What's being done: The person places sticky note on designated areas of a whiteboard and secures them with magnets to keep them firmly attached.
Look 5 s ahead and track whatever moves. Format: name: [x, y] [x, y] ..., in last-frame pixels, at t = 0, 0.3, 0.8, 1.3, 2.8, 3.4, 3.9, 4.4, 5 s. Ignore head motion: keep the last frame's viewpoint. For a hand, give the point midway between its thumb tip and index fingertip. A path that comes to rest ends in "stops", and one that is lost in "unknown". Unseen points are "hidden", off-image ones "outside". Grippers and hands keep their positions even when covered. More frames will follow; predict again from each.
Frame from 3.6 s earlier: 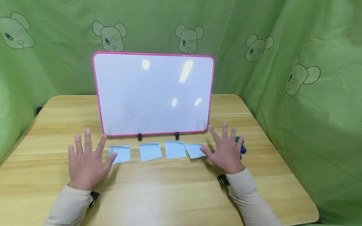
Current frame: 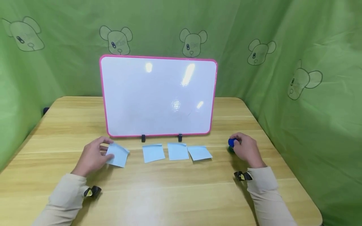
light blue sticky note: [118, 155] [118, 151] [119, 143] [121, 137] [128, 114] [127, 105] [127, 98] [126, 94] [125, 89]
round blue magnet: [232, 143] [226, 137] [222, 131] [217, 124] [197, 105] [189, 96] [181, 90] [173, 88] [162, 85]
left hand: [123, 149] [124, 145] [125, 138] [128, 132] [133, 110] [132, 102] [131, 95] [130, 90] [129, 87]
right hand: [241, 138] [235, 134] [230, 129] [225, 121] [207, 103] [200, 96] [191, 89] [184, 87] [173, 84]

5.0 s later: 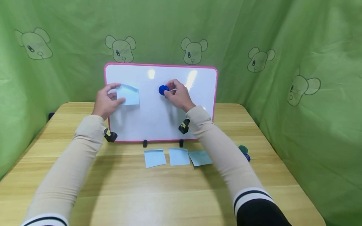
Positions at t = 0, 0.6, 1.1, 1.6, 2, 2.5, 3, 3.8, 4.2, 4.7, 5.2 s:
round blue magnet: [163, 90] [156, 90] [152, 88] [144, 88] [137, 88] [133, 84] [133, 81] stops
right hand: [174, 90] [167, 89] [163, 88] [155, 88] [149, 88] [146, 86] [145, 81] [146, 82] [146, 84] [148, 86] [154, 88]

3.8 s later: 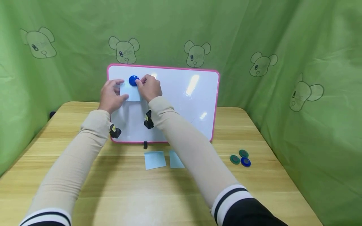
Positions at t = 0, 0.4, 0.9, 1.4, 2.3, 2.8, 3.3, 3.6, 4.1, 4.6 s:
left hand: [135, 89] [135, 89] [136, 88] [136, 89] [134, 95] [133, 99] [139, 109] [142, 115] [147, 123] [152, 131]
right hand: [148, 83] [148, 85] [150, 87] [156, 89] [177, 94] [191, 97] [205, 103] [211, 109] [221, 119] [234, 130]

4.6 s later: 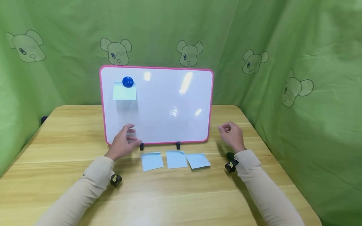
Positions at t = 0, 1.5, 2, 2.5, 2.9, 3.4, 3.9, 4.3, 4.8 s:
light blue sticky note: [152, 161] [152, 161] [152, 161] [152, 161] [152, 161] [153, 159] [150, 157] [149, 154] [148, 151]
round green magnet: [231, 156] [231, 156] [231, 156] [231, 155] [230, 155] [231, 154] [231, 151] [231, 150] [231, 148]
left hand: [148, 132] [155, 154] [154, 158] [156, 159] [155, 160] [157, 156] [154, 153] [153, 150] [153, 147]
right hand: [229, 128] [235, 145] [234, 148] [235, 152] [234, 153] [235, 152] [238, 146] [239, 145] [239, 142]

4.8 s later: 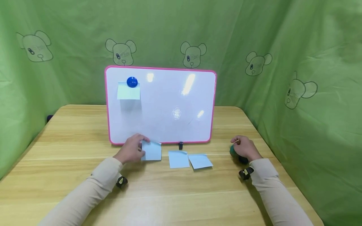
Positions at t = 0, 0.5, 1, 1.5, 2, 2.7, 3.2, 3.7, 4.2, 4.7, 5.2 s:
light blue sticky note: [151, 151] [151, 147] [153, 145] [156, 143] [155, 139] [157, 134] [159, 129] [161, 126] [162, 122] [164, 116] [165, 111]
round green magnet: [233, 149] [230, 146] [226, 144] [223, 140] [219, 137] [214, 131] [212, 127] [209, 123] [205, 120] [200, 116] [196, 111]
left hand: [156, 147] [157, 143] [159, 141] [160, 140] [157, 137] [162, 130] [164, 125] [166, 122] [167, 118] [169, 113] [169, 108]
right hand: [241, 143] [238, 140] [235, 138] [231, 136] [228, 133] [223, 129] [221, 125] [219, 121] [215, 119] [210, 114] [207, 109]

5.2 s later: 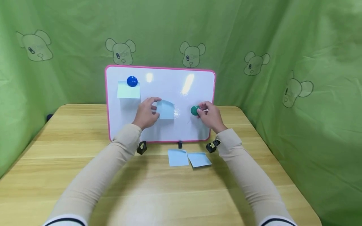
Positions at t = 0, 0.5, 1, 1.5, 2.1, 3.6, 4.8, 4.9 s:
light blue sticky note: [165, 110] [164, 109] [166, 105] [167, 102] [167, 97] [165, 91] stops
round green magnet: [195, 110] [190, 107] [186, 104] [181, 98] [174, 93] [168, 83] stops
left hand: [169, 107] [169, 106] [170, 103] [171, 100] [170, 96] [169, 90] stops
right hand: [206, 108] [201, 106] [197, 102] [193, 96] [186, 92] [181, 82] stops

